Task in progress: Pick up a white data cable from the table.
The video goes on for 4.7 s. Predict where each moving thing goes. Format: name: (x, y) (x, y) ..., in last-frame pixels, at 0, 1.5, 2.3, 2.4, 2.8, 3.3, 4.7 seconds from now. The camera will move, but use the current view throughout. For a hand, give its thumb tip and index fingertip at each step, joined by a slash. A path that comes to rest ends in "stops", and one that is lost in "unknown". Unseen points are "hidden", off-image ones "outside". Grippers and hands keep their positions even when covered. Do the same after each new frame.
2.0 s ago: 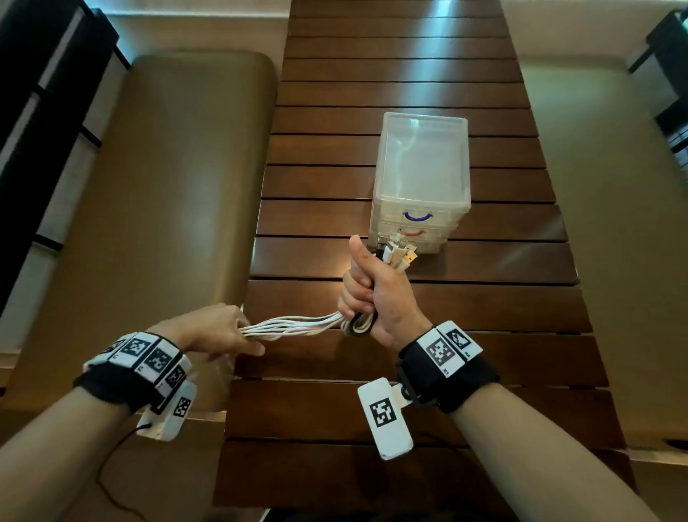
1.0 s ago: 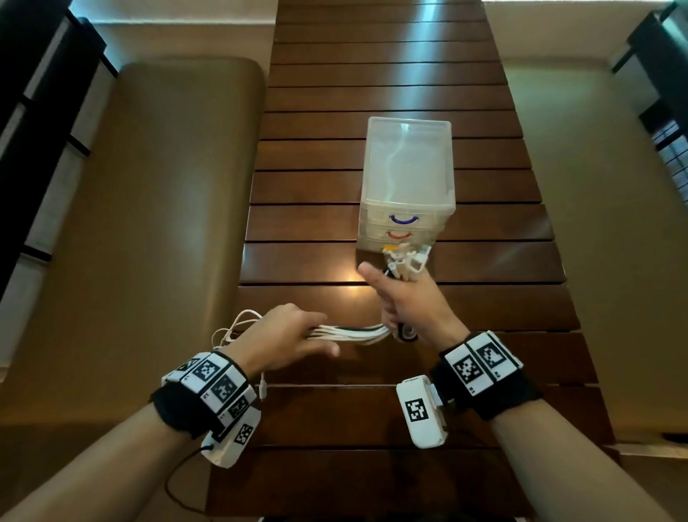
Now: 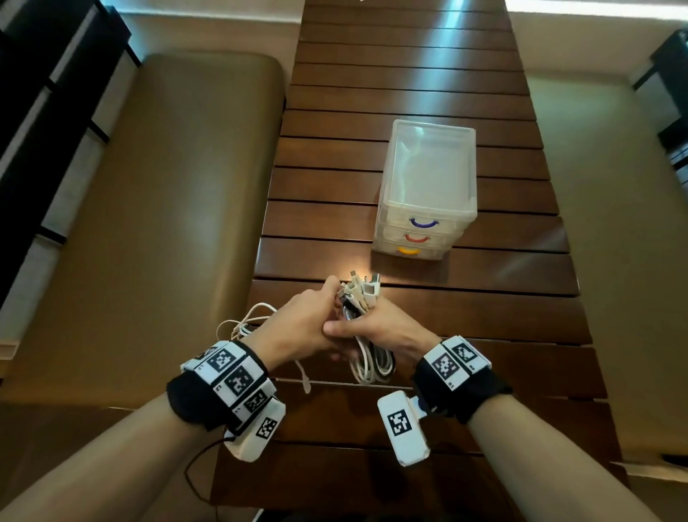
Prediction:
bundle of white data cables: (360, 328) (344, 320) (343, 311) (346, 310) (333, 309) (406, 320) (447, 289)
left hand: (358, 353)/(344, 306) (372, 368)/(370, 364) (366, 366)/(353, 378) (375, 368)/(361, 377) (314, 342)/(310, 258) (365, 348)/(335, 356) (411, 277)/(397, 288)
right hand: (324, 328)/(324, 317) (324, 330)/(321, 304) (326, 308)/(342, 323) (327, 309)/(343, 320) (307, 317)/(322, 328) (393, 328)/(412, 335) (420, 291)/(423, 287)

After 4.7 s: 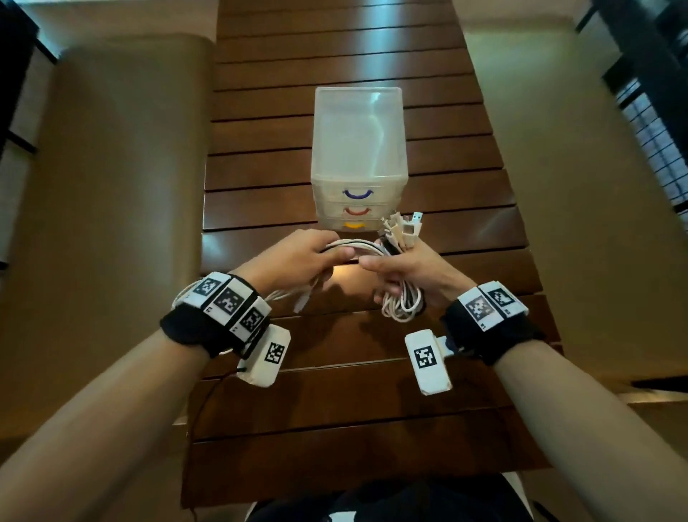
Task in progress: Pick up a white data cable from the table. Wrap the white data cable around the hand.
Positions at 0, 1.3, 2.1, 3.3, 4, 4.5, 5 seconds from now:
bundle of white data cables: (387, 258) (390, 261) (348, 275) (351, 273) (350, 268) (348, 267) (344, 266)
left hand: (352, 251)/(340, 264) (347, 228)/(366, 258) (322, 232)/(349, 257) (374, 304)/(357, 275) (374, 310)/(371, 307) (360, 314)/(357, 313) (360, 310)/(349, 303)
right hand: (357, 264)/(360, 259) (362, 246)/(362, 253) (331, 246)/(329, 231) (331, 257)/(331, 246) (328, 236)/(333, 256) (326, 233)/(345, 257) (333, 219)/(321, 243)

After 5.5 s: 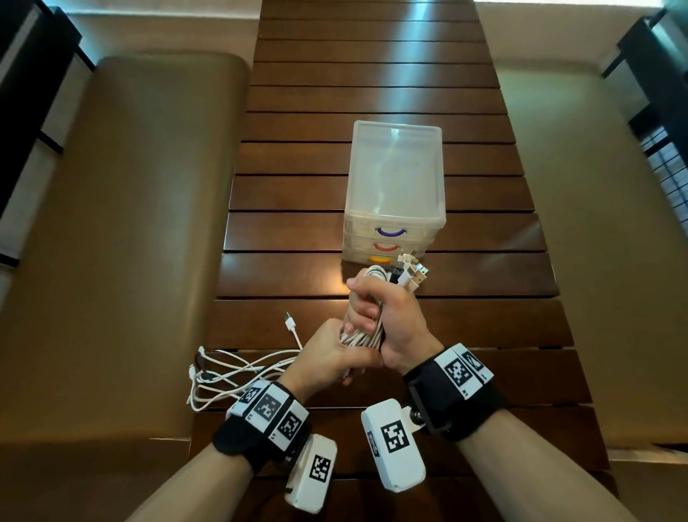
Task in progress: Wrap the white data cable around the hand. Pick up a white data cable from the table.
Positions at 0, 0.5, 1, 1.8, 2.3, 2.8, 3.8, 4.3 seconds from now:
bundle of white data cables: (370, 312) (387, 328) (365, 334) (350, 347) (343, 343) (328, 341) (331, 347) (344, 354)
left hand: (381, 357)/(367, 365) (346, 376)/(321, 378) (351, 387)/(321, 383) (332, 346)/(315, 350) (340, 361)/(316, 327) (311, 359)/(302, 369) (370, 370)/(333, 353) (346, 377)/(331, 356)
right hand: (347, 281)/(371, 298) (365, 287)/(390, 308) (323, 312)/(341, 324) (312, 365)/(321, 353) (308, 374)/(304, 341) (321, 355)/(307, 326) (336, 354)/(339, 343) (360, 385)/(331, 335)

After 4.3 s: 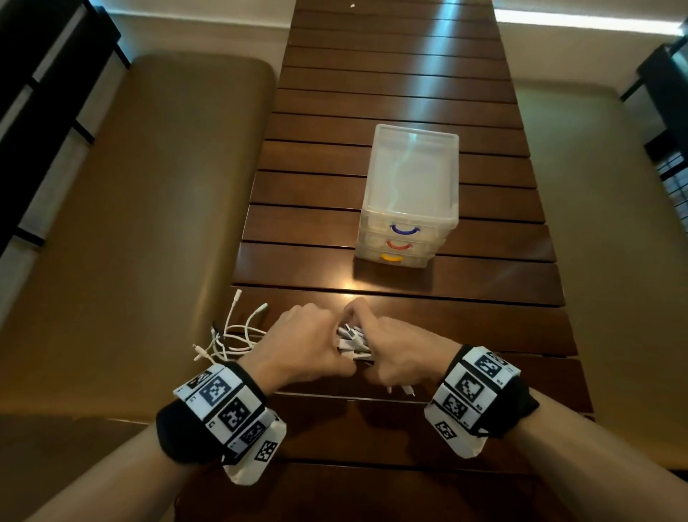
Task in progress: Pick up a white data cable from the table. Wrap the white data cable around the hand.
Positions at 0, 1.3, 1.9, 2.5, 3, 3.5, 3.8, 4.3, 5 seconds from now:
bundle of white data cables: (353, 342) (348, 308) (359, 303) (356, 298) (355, 292) (366, 295) (377, 291) (380, 302) (385, 292)
left hand: (353, 364)/(340, 343) (382, 359)/(382, 332) (386, 352)/(385, 333) (382, 346)/(374, 333) (353, 368)/(348, 344) (351, 328)/(349, 304) (345, 305)/(334, 306) (359, 280)/(364, 290) (333, 310)/(327, 317)
right hand: (366, 373)/(341, 323) (331, 328)/(329, 325) (341, 322)/(336, 310) (323, 315)/(333, 308) (337, 305)/(343, 292) (342, 313)/(354, 314) (355, 301)/(367, 304) (357, 297)/(357, 288) (368, 282)/(358, 282)

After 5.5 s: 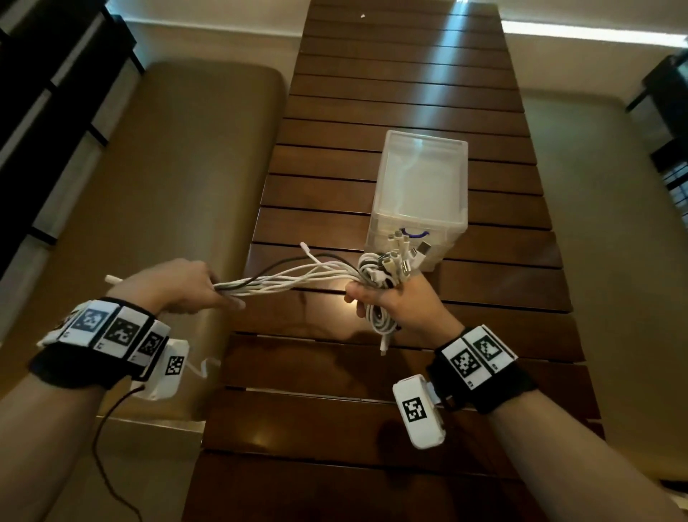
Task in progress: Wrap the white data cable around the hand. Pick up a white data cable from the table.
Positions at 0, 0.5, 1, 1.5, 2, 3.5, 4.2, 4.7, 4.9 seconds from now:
bundle of white data cables: (372, 282) (387, 289) (390, 305) (382, 312) (384, 300) (383, 312) (383, 318) (359, 301) (353, 287)
left hand: (248, 308)/(223, 304) (361, 305)/(369, 272) (374, 273)/(394, 279) (372, 276)/(381, 291) (378, 267)/(364, 278) (355, 309)/(339, 319) (362, 311)/(353, 310) (333, 328)/(328, 313) (319, 308)/(310, 313)
right hand: (349, 286)/(355, 288) (364, 298)/(369, 294) (363, 296)/(365, 266) (353, 313)/(350, 278) (356, 301)/(352, 283) (357, 325)/(352, 307) (357, 330)/(345, 275) (335, 335)/(338, 319) (343, 308)/(353, 306)

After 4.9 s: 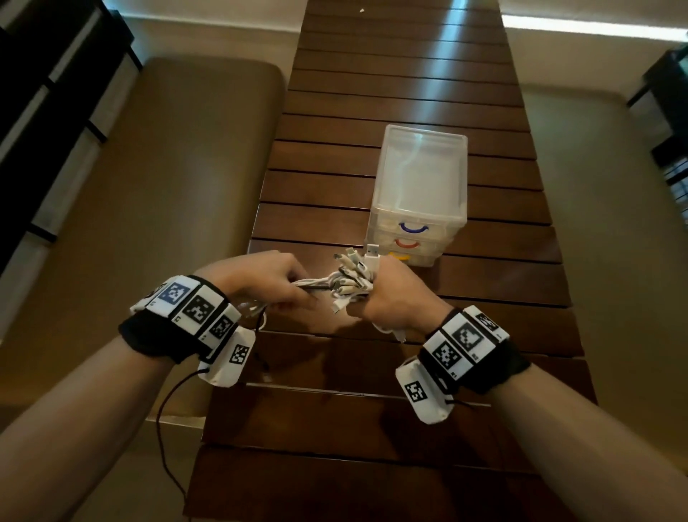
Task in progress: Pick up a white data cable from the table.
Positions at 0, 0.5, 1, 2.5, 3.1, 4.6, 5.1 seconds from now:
bundle of white data cables: (353, 282) (356, 282) (354, 295) (416, 296) (410, 295) (412, 305) (409, 302)
left hand: (318, 303)/(309, 308) (294, 320)/(270, 324) (235, 297)/(215, 308) (386, 265)/(398, 284) (400, 270)/(402, 249) (378, 303)/(380, 311) (385, 329)/(386, 333)
right hand: (343, 302)/(352, 301) (337, 295)/(349, 293) (348, 312)/(362, 300) (391, 302)/(388, 268) (382, 309)/(378, 276) (385, 311)/(380, 305) (377, 315)/(375, 297)

